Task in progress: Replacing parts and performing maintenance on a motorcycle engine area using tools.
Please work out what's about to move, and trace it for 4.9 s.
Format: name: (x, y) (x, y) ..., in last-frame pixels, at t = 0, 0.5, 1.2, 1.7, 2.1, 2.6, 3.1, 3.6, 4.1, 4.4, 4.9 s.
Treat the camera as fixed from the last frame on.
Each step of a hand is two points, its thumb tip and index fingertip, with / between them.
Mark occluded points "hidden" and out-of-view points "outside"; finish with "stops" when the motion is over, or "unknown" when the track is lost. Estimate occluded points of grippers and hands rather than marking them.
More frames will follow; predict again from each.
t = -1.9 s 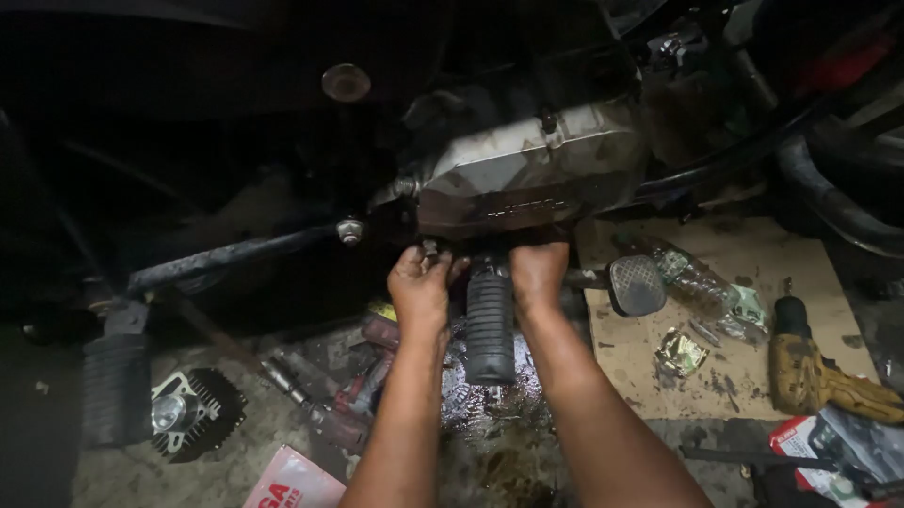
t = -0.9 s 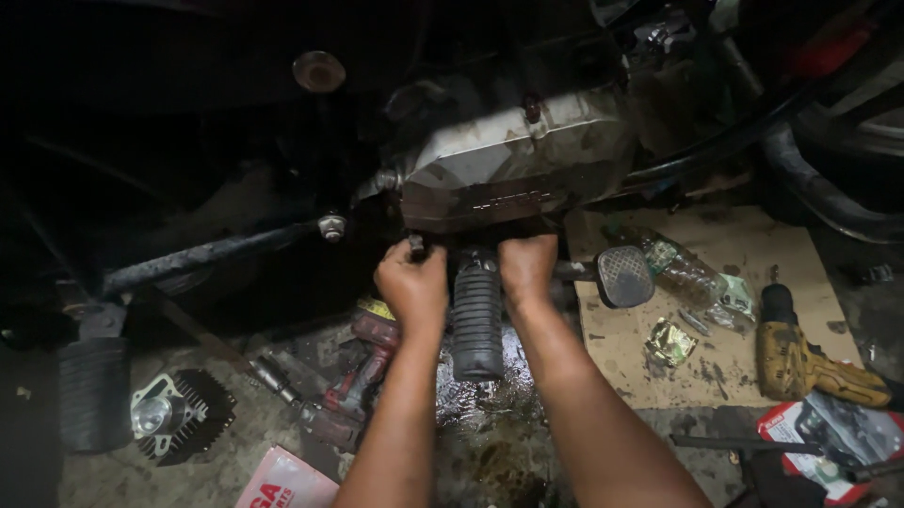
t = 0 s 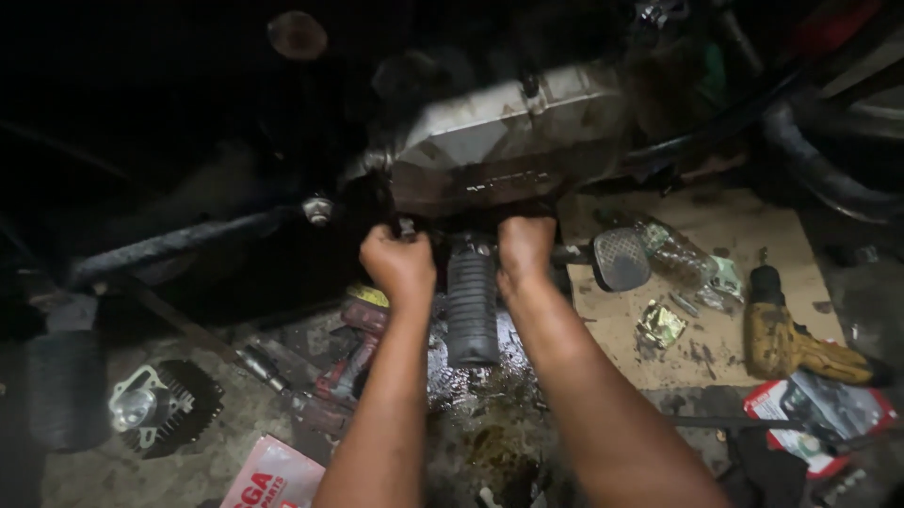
steel T-handle socket wrench: hidden hidden outside outside outside outside hidden hidden outside outside (874, 302)
black square sheet: hidden (760, 484) (760, 484) (760, 484) (760, 484) outside (633, 476) stops
left hand: (419, 231)/(410, 239) (424, 252)/(392, 234) (398, 387)/(416, 364) (408, 413)/(413, 379) unknown
right hand: (509, 210)/(504, 208) (604, 363)/(602, 355) outside outside outside outside outside outside (902, 480)/outside outside outside

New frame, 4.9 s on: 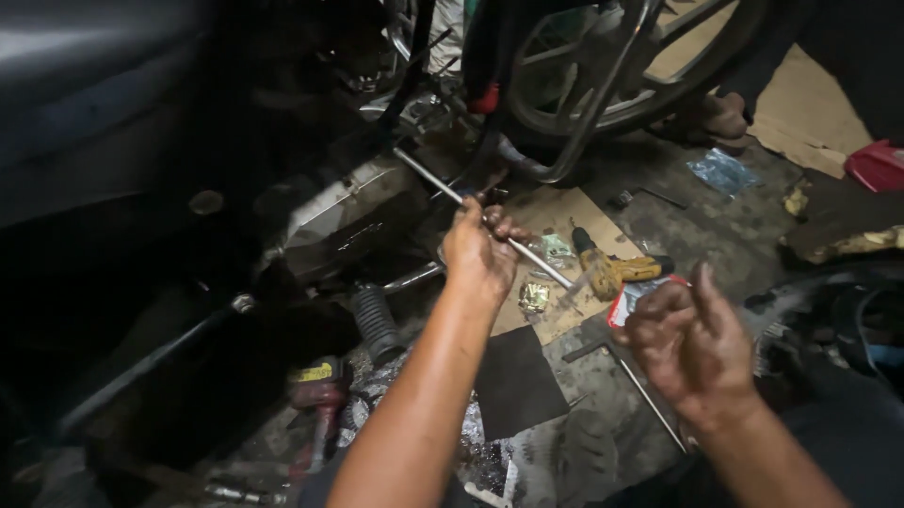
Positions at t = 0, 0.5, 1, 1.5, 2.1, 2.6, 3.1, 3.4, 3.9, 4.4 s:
steel T-handle socket wrench: (487, 220) (477, 225) (482, 225) (477, 229) (487, 223) (472, 230) (433, 307) (344, 372) (327, 355) (338, 362)
left hand: (469, 195)/(479, 203) (460, 190)/(464, 196) (456, 187)/(461, 192) (455, 185)/(460, 188) (442, 179)/(450, 179) (442, 174)/(454, 175) (434, 243)/(451, 244) (324, 302)/(321, 285) (319, 278)/(313, 264) (307, 261)/(304, 269)
right hand: (703, 266)/(671, 309) (575, 326)/(579, 296) (623, 292)/(597, 308) (568, 324)/(572, 289) (638, 313)/(617, 300) (531, 284)/(529, 273) (533, 380)/(535, 345) (426, 442)/(411, 391) (385, 418)/(382, 368) (410, 395)/(413, 367)

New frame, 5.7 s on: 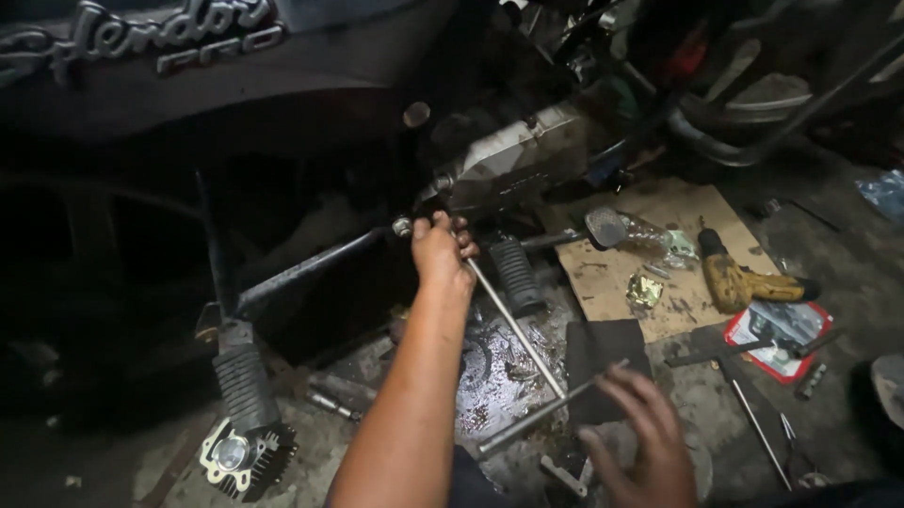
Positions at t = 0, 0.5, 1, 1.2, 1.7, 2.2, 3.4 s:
left hand: (441, 211)/(440, 216) (451, 215)/(444, 217) (450, 211)/(442, 212) (451, 211)/(442, 215) (474, 268)/(492, 273) (469, 251)/(483, 255) (469, 242)/(475, 242)
right hand: (588, 413)/(566, 408) (595, 388)/(566, 406) (611, 416)/(583, 413) (593, 440)/(589, 409) (590, 389)/(552, 410) (604, 401)/(563, 404) (609, 484)/(594, 430)

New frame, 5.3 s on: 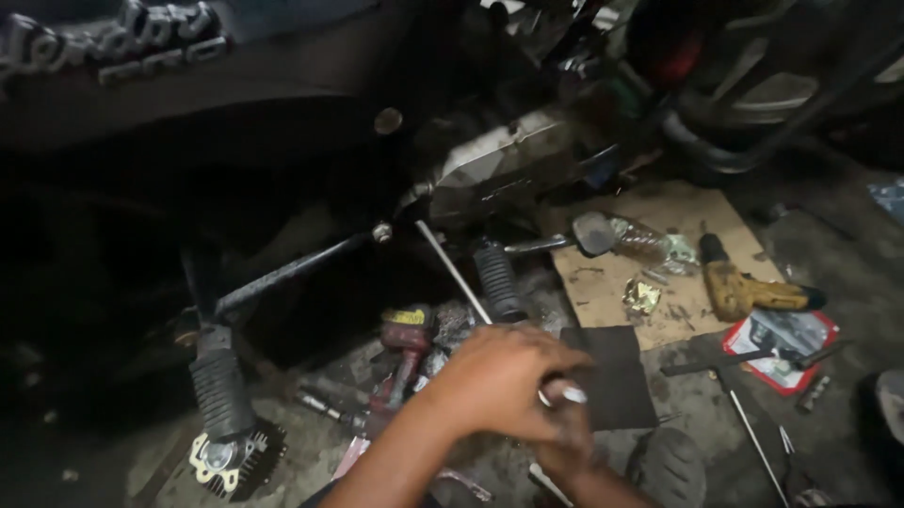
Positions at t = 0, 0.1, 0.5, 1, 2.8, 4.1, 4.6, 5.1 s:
steel T-handle socket wrench: (477, 308) (498, 306) (600, 265) (634, 245) (623, 273) hidden (649, 216) (633, 241)
left hand: (570, 422)/(573, 369) (571, 436)/(594, 349) (622, 323)/(617, 305) (662, 281)/(686, 292) (598, 236)/(632, 245) unknown

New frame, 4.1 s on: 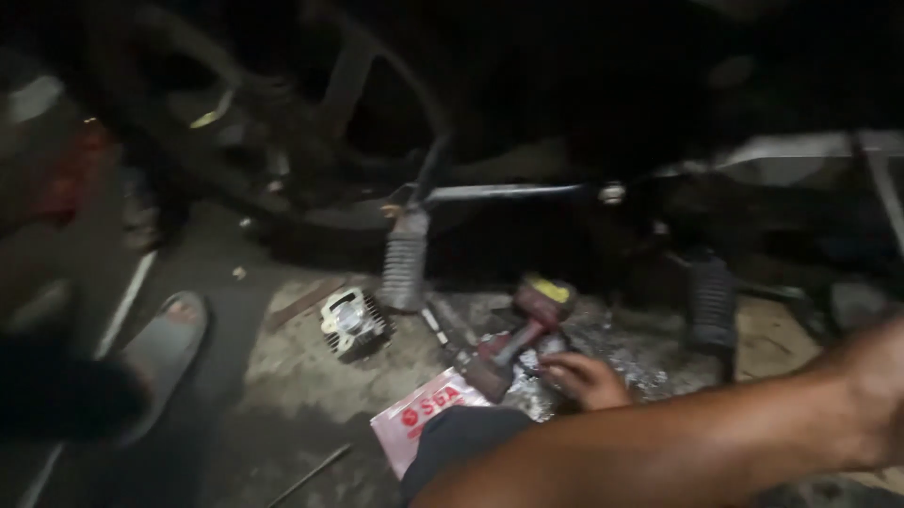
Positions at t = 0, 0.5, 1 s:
right hand: (562, 366)/(554, 357) outside outside

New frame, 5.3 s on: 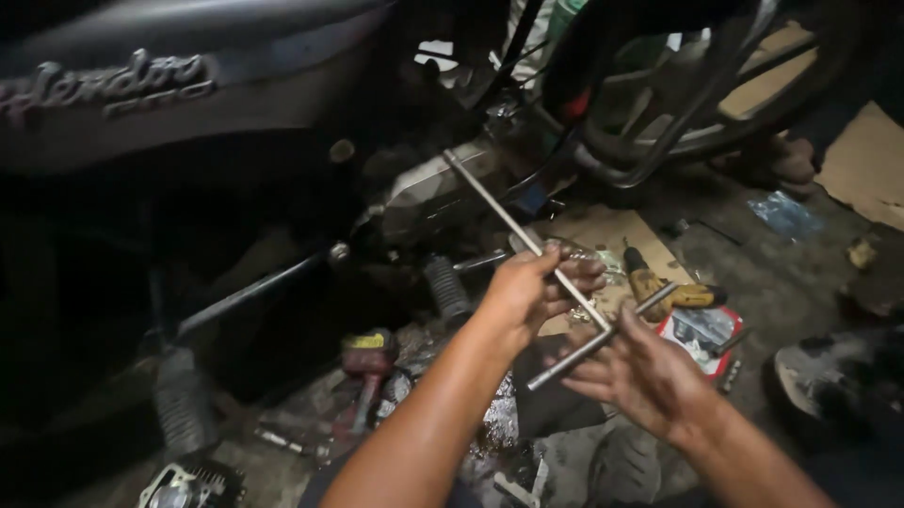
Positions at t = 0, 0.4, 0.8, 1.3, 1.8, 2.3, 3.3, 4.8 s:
steel T-handle socket wrench: (530, 244) (529, 244) (533, 241) (544, 236) (546, 228) (519, 248) (575, 210) (568, 211)
left hand: (553, 241)/(580, 258) (544, 239)/(558, 248) (523, 208)/(523, 218) (534, 196)/(530, 208) (553, 193)/(538, 194) (612, 382)/(618, 280) (700, 321)/(697, 290) (682, 261)/(675, 249)
right hand: (626, 309)/(585, 319) (695, 342)/(650, 373) (726, 421)/(679, 394) (618, 323)/(628, 279) (618, 261)/(618, 286) (573, 319)/(581, 309) (599, 293)/(600, 278) (597, 276)/(598, 266)

